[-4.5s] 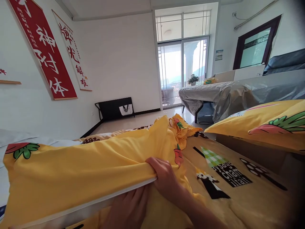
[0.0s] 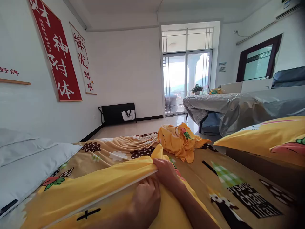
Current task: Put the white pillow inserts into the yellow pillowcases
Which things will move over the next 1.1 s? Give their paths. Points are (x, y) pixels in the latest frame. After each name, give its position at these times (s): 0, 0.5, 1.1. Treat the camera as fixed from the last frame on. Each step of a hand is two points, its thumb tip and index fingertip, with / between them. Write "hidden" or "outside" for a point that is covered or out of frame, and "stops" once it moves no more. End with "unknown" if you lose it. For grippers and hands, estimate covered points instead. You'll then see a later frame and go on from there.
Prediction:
right hand: (157, 170)/(154, 171) (159, 174)/(152, 167) (159, 167)/(154, 163)

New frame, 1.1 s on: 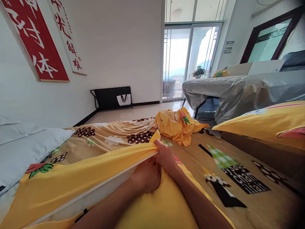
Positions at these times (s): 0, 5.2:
yellow pillowcase: (110, 184) (117, 187)
left hand: (162, 171)/(163, 164) (157, 148)/(157, 144)
right hand: (158, 152)/(153, 148) (164, 149)/(156, 141)

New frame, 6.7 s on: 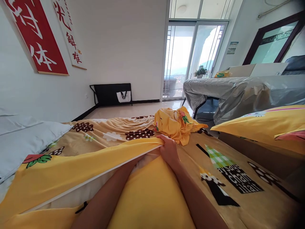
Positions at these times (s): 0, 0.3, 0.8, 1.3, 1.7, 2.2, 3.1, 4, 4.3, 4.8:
yellow pillowcase: (112, 184) (111, 183) (120, 177) (121, 179) (117, 181) (113, 182) (114, 182) (115, 183) stops
white pillow insert: hidden hidden hidden (96, 184) (93, 186) (91, 187) (92, 188) (88, 188) stops
right hand: (162, 147)/(154, 139) (163, 148)/(153, 139) (165, 145)/(155, 137) (168, 149)/(161, 140) (168, 149)/(160, 142) (163, 147)/(157, 142) (164, 147)/(158, 144) (165, 146)/(158, 142) (164, 146)/(156, 139) (162, 145)/(154, 141)

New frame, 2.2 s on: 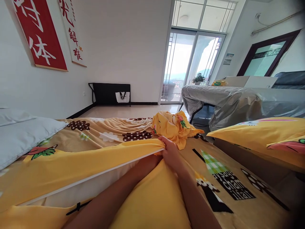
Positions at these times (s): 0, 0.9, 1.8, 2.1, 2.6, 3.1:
left hand: (167, 159)/(171, 152) (158, 156)/(163, 148) (159, 154)/(158, 147) (155, 149)/(155, 143) (157, 150)/(156, 145) (155, 147)/(154, 144)

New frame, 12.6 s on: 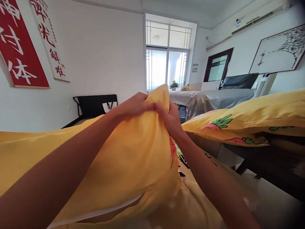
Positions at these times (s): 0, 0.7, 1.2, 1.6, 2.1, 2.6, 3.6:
yellow pillowcase: (114, 165) (116, 166) (116, 152) (110, 149) (109, 168) (107, 164) (75, 160)
white pillow insert: (107, 215) (113, 190) (94, 187) (97, 197) (118, 204) (120, 196) (81, 183)
left hand: (161, 109)/(155, 110) (156, 102)/(154, 103) (148, 86)/(136, 91) unknown
right hand: (158, 103)/(157, 103) (167, 157)/(165, 151) (170, 165)/(168, 169) (170, 155)/(169, 158) (160, 139)/(159, 143) (166, 141)/(164, 146) (136, 161)/(134, 155)

